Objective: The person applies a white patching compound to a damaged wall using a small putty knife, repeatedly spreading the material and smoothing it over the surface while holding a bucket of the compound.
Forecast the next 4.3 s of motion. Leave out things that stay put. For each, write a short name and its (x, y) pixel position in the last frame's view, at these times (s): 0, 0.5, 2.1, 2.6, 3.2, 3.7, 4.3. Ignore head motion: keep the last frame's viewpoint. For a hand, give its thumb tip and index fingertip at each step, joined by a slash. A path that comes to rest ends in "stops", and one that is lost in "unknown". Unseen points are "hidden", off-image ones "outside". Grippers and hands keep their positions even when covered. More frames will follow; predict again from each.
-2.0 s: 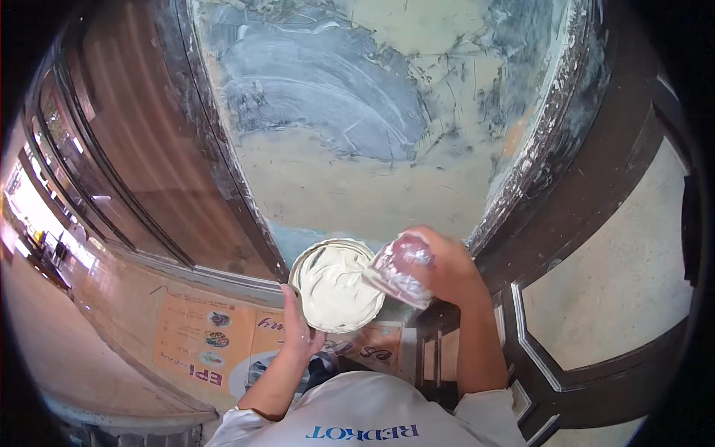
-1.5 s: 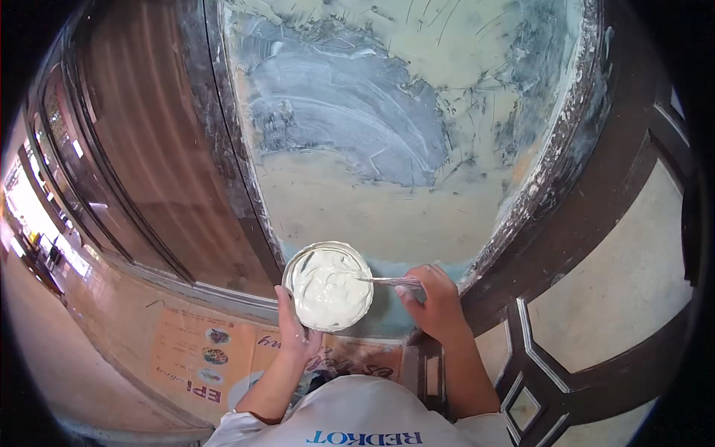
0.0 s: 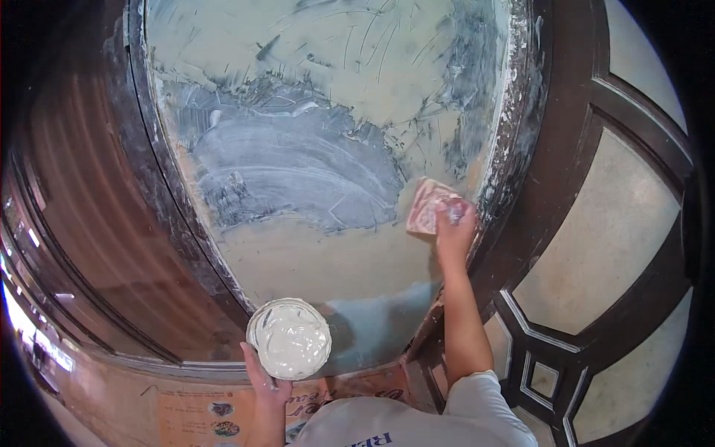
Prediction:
round tub of white putty: (289, 339) (302, 337) (307, 332) (318, 331) (324, 317) (357, 319) (367, 330)
reddish putty scraper: (435, 209) (463, 209) (456, 132) (464, 136) (404, 310) (419, 290) (426, 313)
left hand: (244, 345)/(266, 322) (255, 345)/(279, 323) (257, 335)/(284, 316) (267, 333)/(294, 315) (273, 325)/(302, 304) (307, 322)/(335, 305) (322, 338)/(345, 319)
right hand: (441, 206)/(452, 205) (461, 206)/(474, 207) (462, 128)/(477, 120) (470, 133)/(482, 130) (402, 298)/(405, 286) (419, 283)/(421, 263) (430, 304)/(435, 290)

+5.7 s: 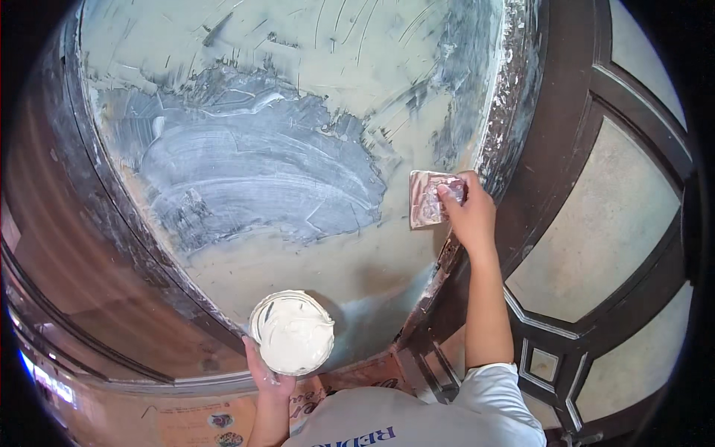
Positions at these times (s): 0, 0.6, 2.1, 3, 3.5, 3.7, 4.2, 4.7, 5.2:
round tub of white putty: (292, 332) (287, 331) (309, 341) (338, 330) (350, 334) (346, 334) (337, 336) (324, 334) (333, 339)
reddish putty scraper: (435, 198) (457, 186) (449, 217) (413, 298) (422, 293) (420, 295) (411, 292) (390, 278) (368, 276)
left hand: (243, 338)/(269, 315) (253, 343)/(261, 319) (260, 348)/(285, 323) (295, 343)/(317, 317) (310, 344)/(331, 320) unknown
right hand: (445, 186)/(459, 180) (464, 183)/(478, 186) (454, 216)/(461, 218) (429, 309)/(434, 297) (441, 311)/(445, 297) (435, 312)/(441, 297) (426, 311)/(431, 297) (399, 317)/(397, 306) (383, 310)/(378, 300)

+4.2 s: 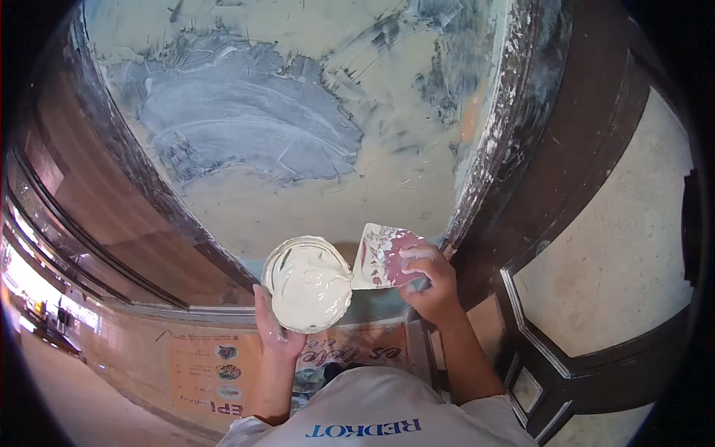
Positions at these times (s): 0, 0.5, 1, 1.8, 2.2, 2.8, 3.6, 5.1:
round tub of white putty: (307, 284) (294, 278) (296, 285) (341, 307) (354, 317) (306, 319) (202, 295) (188, 292)
reddish putty scraper: (388, 256) (367, 235) (340, 227) (382, 255) (384, 265) (355, 263) (219, 216) (191, 194)
left hand: (255, 285)/(287, 265) (240, 300)/(263, 272) (255, 294)/(273, 265) (281, 288)/(323, 277) (295, 305)/(336, 292) (248, 315)/(287, 296) (169, 293)/(195, 277) (157, 289)/(181, 273)
right hand: (402, 282)/(406, 267) (370, 280)/(364, 266) (352, 267)/(342, 254) (397, 265)/(406, 249) (404, 277)/(408, 259) (370, 266)/(376, 256) (224, 210)/(238, 188) (201, 188)/(199, 171)

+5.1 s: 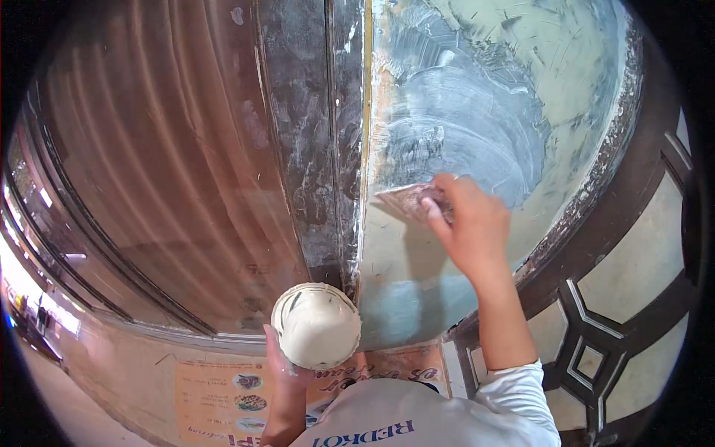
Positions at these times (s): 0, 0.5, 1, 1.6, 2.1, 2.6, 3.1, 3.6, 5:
round tub of white putty: (316, 326) (318, 325) (311, 328) (317, 327) (321, 326) (334, 325) (393, 300) (429, 293) (426, 316)
reddish putty scraper: (411, 203) (448, 183) (450, 181) (424, 182) (477, 173) (476, 203) (487, 257) (507, 275) (492, 271)
right hand: (436, 199)/(441, 179) (457, 184)/(470, 168) (463, 177)/(483, 154) (440, 180)/(456, 159) (481, 175)/(498, 160) (492, 203)/(504, 193) (501, 264)/(506, 252) (516, 272)/(522, 257) (495, 269)/(500, 254)

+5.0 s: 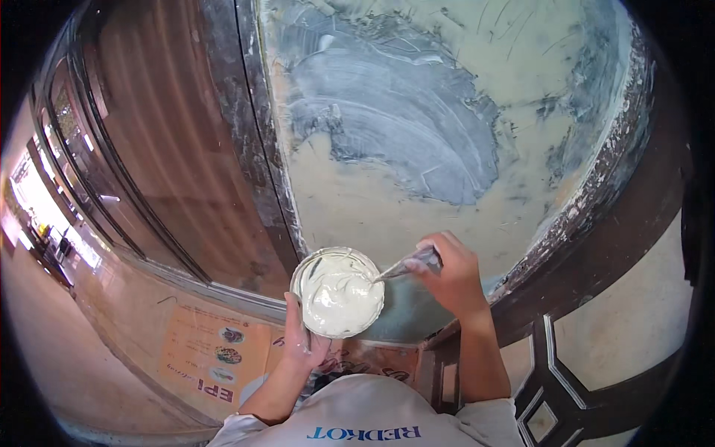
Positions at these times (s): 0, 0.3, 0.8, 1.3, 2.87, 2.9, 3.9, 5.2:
round tub of white putty: (337, 292) (316, 286) (283, 281) (257, 273) (269, 261) (271, 262) (271, 270) hidden
reddish putty scraper: (408, 265) (406, 254) (367, 181) (312, 126) (304, 240) (308, 243) (325, 164) (326, 173)
left hand: (288, 292)/(324, 276) (263, 283)/(300, 267) (235, 278)/(267, 263) (216, 271)/(244, 256) (227, 254)/(258, 244) (228, 254)/(260, 244) (227, 266)/(256, 251) unknown
right hand: (411, 263)/(424, 250) (412, 253)/(426, 243) (376, 178)/(400, 158) (321, 129)/(329, 109) (305, 231)/(318, 209) (309, 230)/(322, 208) (339, 157)/(358, 148) (345, 165)/(363, 157)

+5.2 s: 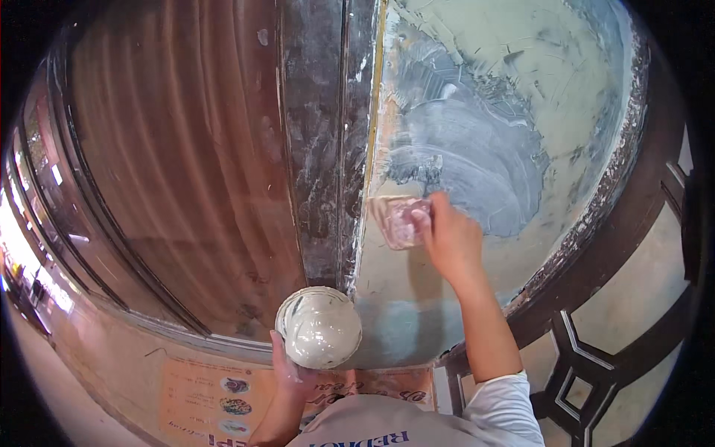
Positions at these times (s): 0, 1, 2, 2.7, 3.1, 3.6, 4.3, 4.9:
round tub of white putty: hidden (327, 329) (405, 338) (443, 321) (463, 319) (436, 320) (376, 320) (364, 333)
reddish putty scraper: (402, 220) (417, 275) (486, 299) (506, 313) (520, 314) (502, 306) (454, 332) (432, 319)
right hand: (426, 212)/(440, 204) (436, 280)/(445, 275) (495, 300)/(491, 302) (520, 306)/(511, 298) (529, 300)/(520, 295) (516, 300)/(513, 296) (468, 313)/(457, 308) (447, 304)/(441, 297)

